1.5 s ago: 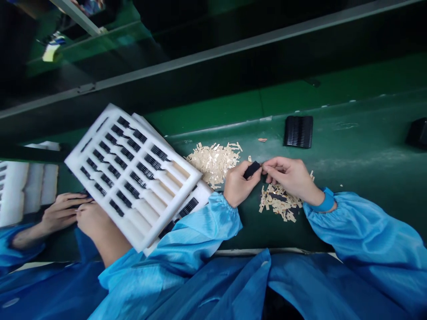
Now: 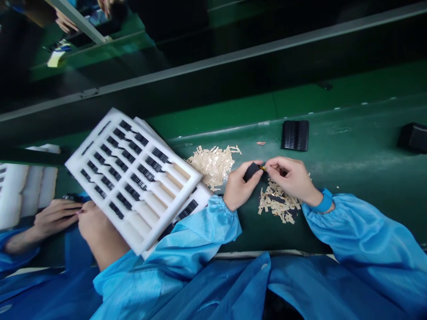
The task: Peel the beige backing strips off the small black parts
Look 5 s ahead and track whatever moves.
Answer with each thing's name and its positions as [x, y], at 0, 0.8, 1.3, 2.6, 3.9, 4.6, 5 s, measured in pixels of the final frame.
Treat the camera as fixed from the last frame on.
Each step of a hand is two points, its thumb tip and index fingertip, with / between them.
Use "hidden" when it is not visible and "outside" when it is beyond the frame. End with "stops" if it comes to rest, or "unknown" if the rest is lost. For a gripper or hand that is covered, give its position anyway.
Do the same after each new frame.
flat black plastic plate: [251, 172] [253, 174] [251, 172] [229, 164] [249, 167] [259, 166] [260, 166]
small black flexible part: [264, 169] [264, 177] [262, 172] [265, 160] [268, 166] stops
left hand: [259, 170]/[258, 166] [260, 174]/[260, 172] [258, 173]/[256, 173] [240, 161]/[237, 162] [260, 173]/[255, 164] [261, 175]/[265, 164] [261, 177]/[266, 164]
right hand: [268, 168]/[266, 171] [267, 171]/[264, 173] [265, 169]/[262, 170] [269, 158]/[267, 162] [270, 166]/[272, 169] [267, 166]/[267, 169] [266, 167]/[266, 170]

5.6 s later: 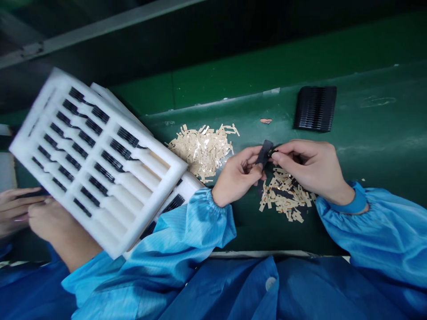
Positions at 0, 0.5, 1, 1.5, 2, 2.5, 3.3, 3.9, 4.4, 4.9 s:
flat black plastic plate: [264, 154] [261, 153] [255, 155] [265, 157] [264, 155] [266, 157] [265, 158] [267, 154] [270, 155] [270, 164]
small black flexible part: [272, 153] [269, 163] [274, 157] hidden hidden hidden hidden hidden hidden hidden
left hand: [266, 167]/[273, 152] [269, 161]/[268, 155] [264, 155]/[259, 161] [269, 166]/[261, 162] [272, 166]/[259, 164] [266, 165]/[264, 159] [263, 165]/[264, 158] [270, 160]/[264, 158] [269, 164]/[266, 159] [269, 164]/[265, 162]
right hand: [274, 154]/[273, 159] [274, 165]/[267, 157] [286, 155]/[276, 147] [275, 160]/[274, 162] [274, 162]/[277, 165] [274, 160]/[279, 164] [274, 158]/[279, 162] [274, 156]/[277, 156] [274, 156]/[280, 158] [274, 161]/[276, 157]

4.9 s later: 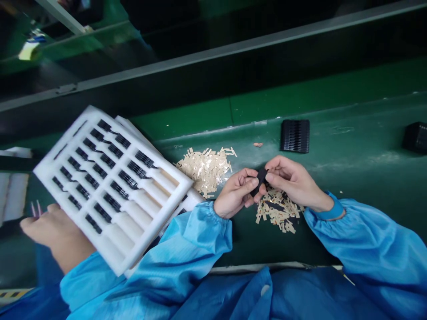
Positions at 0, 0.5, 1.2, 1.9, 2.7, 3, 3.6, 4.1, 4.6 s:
flat black plastic plate: [260, 180] [265, 179] [270, 177] [265, 190] [255, 174] [278, 96] stops
left hand: [261, 180]/[259, 178] [259, 178]/[257, 177] [261, 179]/[259, 179] [261, 183]/[258, 184] [244, 168]/[252, 167] [245, 167]/[254, 169] [263, 181]/[259, 176] [257, 174]/[257, 172] [266, 184]/[257, 188]
right hand: [265, 177]/[267, 174] [270, 170]/[272, 170] [270, 167]/[272, 171] [268, 171]/[261, 179] [269, 163]/[271, 163] [295, 150]/[297, 152] [269, 179]/[271, 180] [278, 185]/[284, 186] [272, 174]/[270, 172]

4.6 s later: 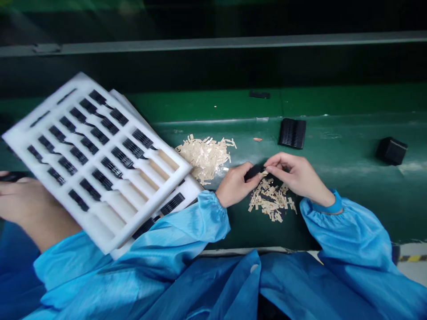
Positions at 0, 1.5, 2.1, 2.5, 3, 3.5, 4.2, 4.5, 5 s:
flat black plastic plate: [253, 172] [232, 160] [242, 166] [246, 170] [230, 161] [228, 160] [240, 162] [250, 161] [251, 165]
small black flexible part: [265, 172] [264, 161] [261, 169] [258, 175] [256, 171] [265, 165] [263, 163] [258, 163] [257, 166]
left hand: [261, 176]/[252, 179] [242, 159]/[238, 168] [254, 169]/[251, 169] [255, 174]/[256, 171] [244, 158]/[239, 159] [240, 156]/[237, 156] [252, 166]/[249, 156] [256, 170]/[258, 159] [257, 171]/[261, 163]
right hand: [268, 167]/[266, 166] [267, 162]/[266, 165] [265, 167]/[264, 165] [263, 171]/[262, 174] [257, 167]/[252, 168] [267, 158]/[263, 164] [266, 161]/[267, 165] [263, 164]/[262, 164] [262, 169]/[258, 168]

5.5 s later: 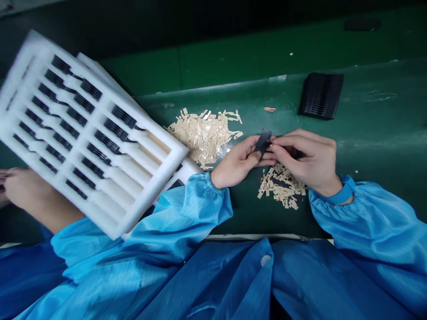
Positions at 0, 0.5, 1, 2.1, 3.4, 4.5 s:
left hand: [270, 153]/[275, 140] [270, 154]/[275, 140] [270, 154]/[276, 141] [268, 143]/[272, 144] [275, 152]/[272, 147] [264, 152]/[270, 143]
right hand: [275, 148]/[270, 148] [274, 145]/[271, 148] [274, 147]/[270, 147] [292, 141]/[285, 121] [278, 149]/[283, 153] [276, 147]/[280, 149]

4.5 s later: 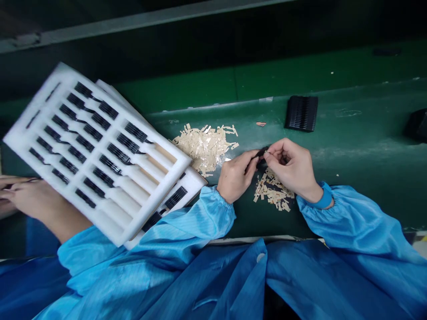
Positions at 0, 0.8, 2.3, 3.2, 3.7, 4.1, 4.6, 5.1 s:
flat black plastic plate: [261, 156] [261, 152] [262, 158] [261, 164] [260, 165] [286, 86] stops
small black flexible part: hidden hidden hidden hidden hidden [253, 162] [256, 159] [261, 156]
left hand: [257, 160]/[262, 153] [264, 160]/[265, 156] [264, 158]/[256, 164] [261, 161]/[255, 168] [261, 154]/[260, 166] [222, 134]/[238, 152] [239, 141]/[244, 150] [258, 151]/[255, 154]
right hand: [267, 156]/[270, 157] [267, 152]/[271, 153] [274, 148]/[275, 152] [269, 156]/[260, 159] [266, 157]/[271, 158] [258, 162]/[254, 157] [260, 157]/[262, 158] [266, 157]/[264, 151]

